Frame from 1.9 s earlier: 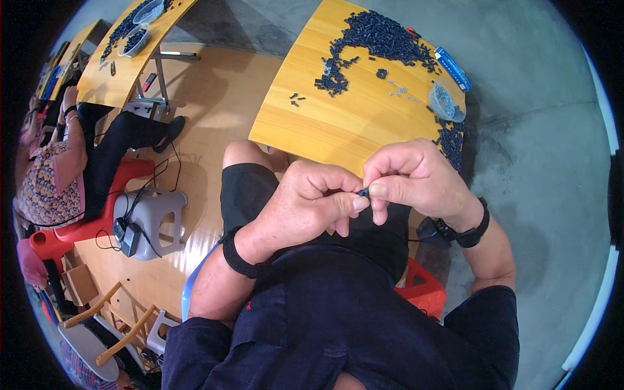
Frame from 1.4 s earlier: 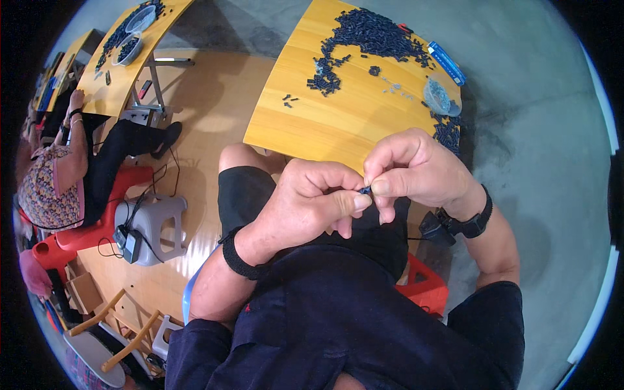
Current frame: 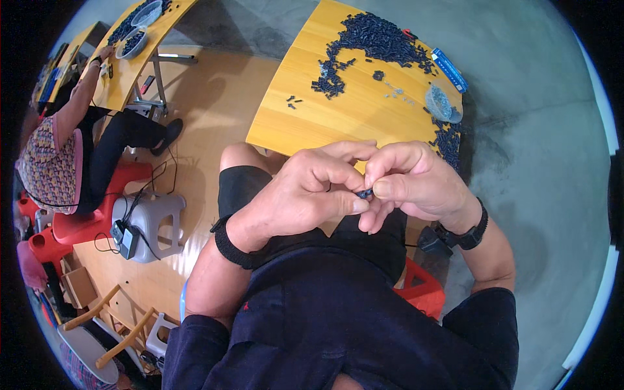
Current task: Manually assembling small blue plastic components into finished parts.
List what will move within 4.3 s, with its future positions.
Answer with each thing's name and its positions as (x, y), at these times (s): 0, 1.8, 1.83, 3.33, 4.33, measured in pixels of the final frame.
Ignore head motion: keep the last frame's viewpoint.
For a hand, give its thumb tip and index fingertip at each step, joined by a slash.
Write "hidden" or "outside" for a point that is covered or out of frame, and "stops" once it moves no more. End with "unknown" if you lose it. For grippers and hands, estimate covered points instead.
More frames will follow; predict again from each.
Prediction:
small dark blue plastic housing: (363, 194) hidden hidden (347, 148) (348, 170)
left hand: (366, 207)/(374, 198) (351, 135)/(340, 142) (353, 133)/(341, 141) (347, 153)/(342, 157) (349, 175)/(346, 180)
right hand: (383, 179)/(372, 186) (376, 150)/(370, 147) (376, 151)/(371, 148) (362, 148)/(353, 153) (356, 168)/(348, 173)

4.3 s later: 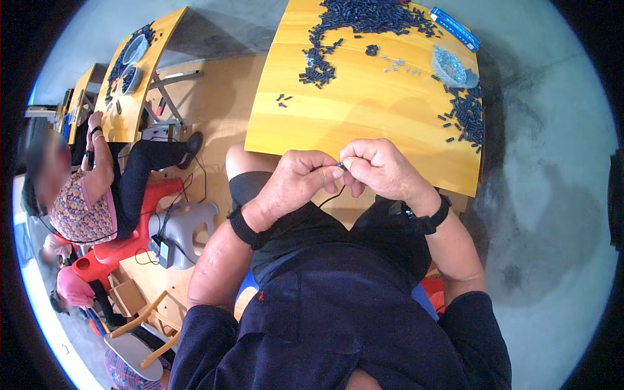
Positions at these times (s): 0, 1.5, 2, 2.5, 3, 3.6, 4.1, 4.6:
small dark blue plastic housing: (340, 166) (331, 180) (333, 176) (336, 170) (340, 164) (345, 183) stops
tiny dark blue insert pin: hidden (343, 182) (347, 177) (352, 170) (358, 163) hidden hidden (350, 185)
left hand: (341, 171)/(341, 177) (334, 188)/(340, 191) (340, 163)/(348, 175) (334, 162)/(344, 177) (337, 170)/(347, 174) (346, 192)/(353, 190) stops
right hand: (348, 162)/(341, 169) (353, 184)/(352, 187) (353, 169)/(352, 173) (351, 174)/(346, 170) (365, 164)/(361, 163) (356, 183)/(357, 182) (352, 189)/(352, 188) (357, 188)/(351, 180)

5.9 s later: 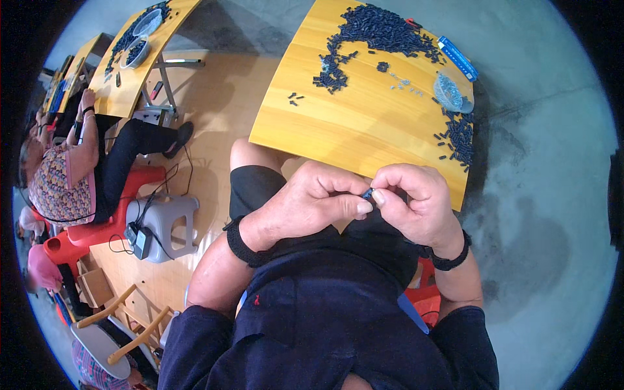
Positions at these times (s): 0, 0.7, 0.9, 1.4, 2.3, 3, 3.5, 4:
small dark blue plastic housing: (367, 194) (363, 188) (362, 187) (361, 180) (360, 175) (360, 182) stops
tiny dark blue insert pin: (371, 190) hidden hidden hidden (375, 176) (371, 178) (367, 180) (366, 180)
left hand: (367, 206)/(373, 204) (362, 191)/(370, 195) (361, 195)/(370, 194) (362, 184)/(369, 193) (356, 185)/(367, 182) (357, 190)/(362, 191) stops
right hand: (378, 191)/(380, 191) (374, 188)/(374, 187) (372, 188)/(373, 187) (373, 183)/(367, 175) (384, 180)/(375, 176) (384, 170)/(374, 177) (379, 172)/(371, 181) (376, 172)/(371, 182)

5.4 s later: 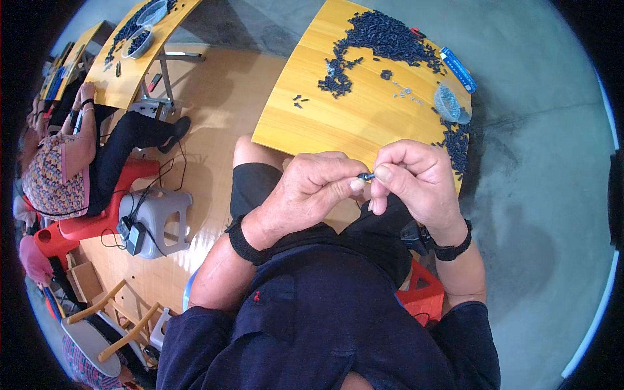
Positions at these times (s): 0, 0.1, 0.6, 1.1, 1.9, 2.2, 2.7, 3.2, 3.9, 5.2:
small dark blue plastic housing: (364, 176) (363, 177) (361, 177) (363, 169) (352, 181) (351, 180) (354, 181) (357, 180) (362, 183) (367, 180)
left hand: (362, 187)/(368, 181) (362, 188)/(369, 182) (360, 184)/(366, 184) (362, 176)/(371, 183) (357, 192)/(365, 185) (356, 190)/(366, 185) (360, 189)/(366, 191) (362, 188)/(366, 194) (367, 193)/(372, 187) (366, 190)/(371, 184)
right hand: (383, 167)/(377, 177) (381, 168)/(377, 177) (373, 170)/(369, 176) (374, 158)/(372, 164) (365, 164)/(364, 171) (362, 165)/(361, 171) (365, 170)/(365, 179) (365, 166)/(364, 178) (378, 183)/(376, 190) (378, 185)/(378, 191)

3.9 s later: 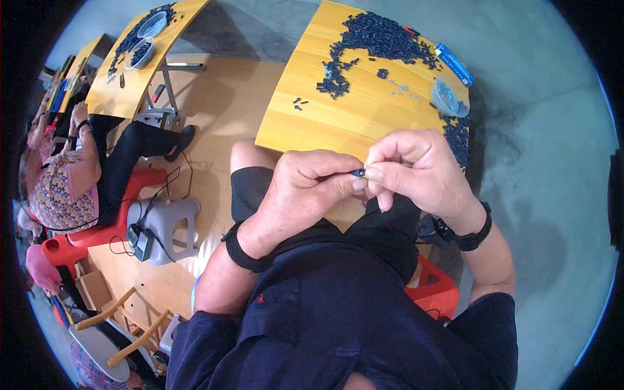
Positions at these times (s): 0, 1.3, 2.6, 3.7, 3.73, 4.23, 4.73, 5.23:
right hand: (373, 171)/(372, 179) (374, 173)/(374, 180) (372, 168)/(369, 176) (374, 164)/(367, 171) (374, 165)/(367, 171) (377, 166)/(362, 171) (376, 163)/(361, 168) (372, 163)/(359, 165)

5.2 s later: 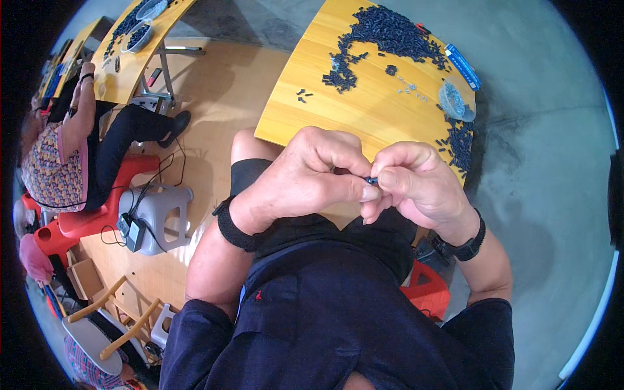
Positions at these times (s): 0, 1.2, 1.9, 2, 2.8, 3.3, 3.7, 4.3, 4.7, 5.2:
small dark blue plastic housing: (371, 180) (381, 198) (400, 198) (400, 199) (397, 200) (398, 204) (403, 207) (398, 193) (392, 196) (386, 198)
left hand: (373, 195)/(376, 188) (387, 211)/(381, 212) (407, 214)/(400, 214) (408, 214)/(400, 212) (400, 211)/(398, 216) (401, 215)/(395, 216) (404, 219)/(400, 219) (402, 201)/(393, 206) (393, 205)/(386, 209) (390, 207)/(386, 206)
right hand: (387, 173)/(373, 172) (401, 188)/(393, 187) (414, 184)/(390, 196) (415, 184)/(389, 197) (404, 187)/(392, 212) (407, 194)/(390, 218) (414, 198)/(394, 220) (404, 176)/(395, 209) (402, 179)/(389, 213) (392, 185)/(382, 212)

